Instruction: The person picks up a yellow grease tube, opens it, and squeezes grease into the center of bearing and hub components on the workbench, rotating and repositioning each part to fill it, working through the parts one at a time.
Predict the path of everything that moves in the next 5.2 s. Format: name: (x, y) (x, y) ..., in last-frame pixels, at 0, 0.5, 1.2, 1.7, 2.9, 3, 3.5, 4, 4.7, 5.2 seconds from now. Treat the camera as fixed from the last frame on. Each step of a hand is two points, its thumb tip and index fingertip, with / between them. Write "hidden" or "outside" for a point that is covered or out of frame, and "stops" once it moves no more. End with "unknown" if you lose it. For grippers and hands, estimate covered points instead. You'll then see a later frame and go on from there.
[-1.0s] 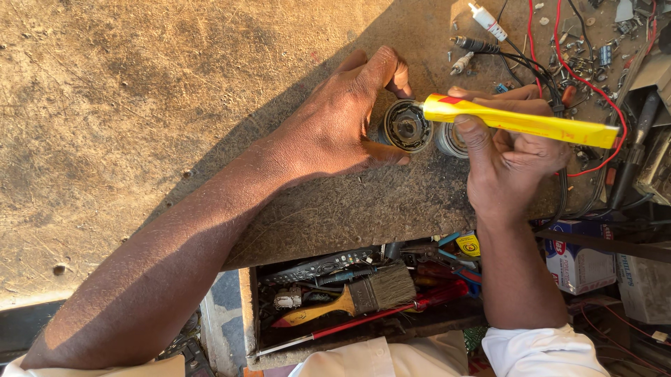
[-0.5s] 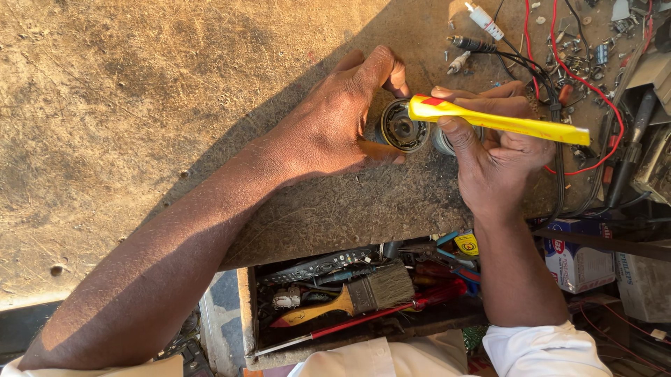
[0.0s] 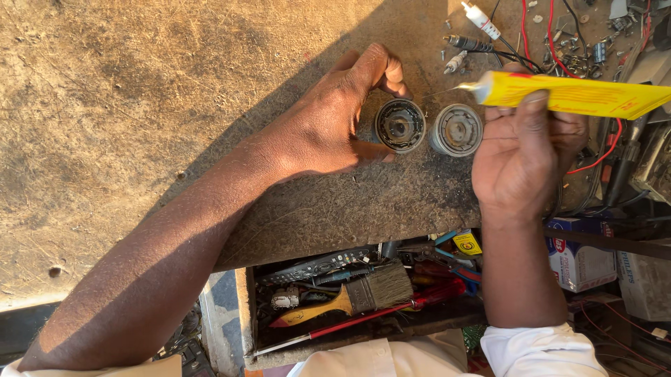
yellow grease tube: (571, 96) (564, 98) (518, 118) (524, 120) (575, 99) (569, 96) (544, 119) (531, 118) stops
left hand: (393, 160)/(403, 89) (395, 166)/(404, 81) (393, 161)/(399, 68) stops
right hand: (536, 99)/(533, 88) (531, 99)/(537, 88) (457, 107)/(472, 104) (460, 111)/(478, 101) (564, 109)/(556, 100) (572, 109)/(557, 99) (478, 112)/(497, 98) (469, 116)/(481, 105) (469, 114)/(485, 102) (468, 115)/(481, 109)

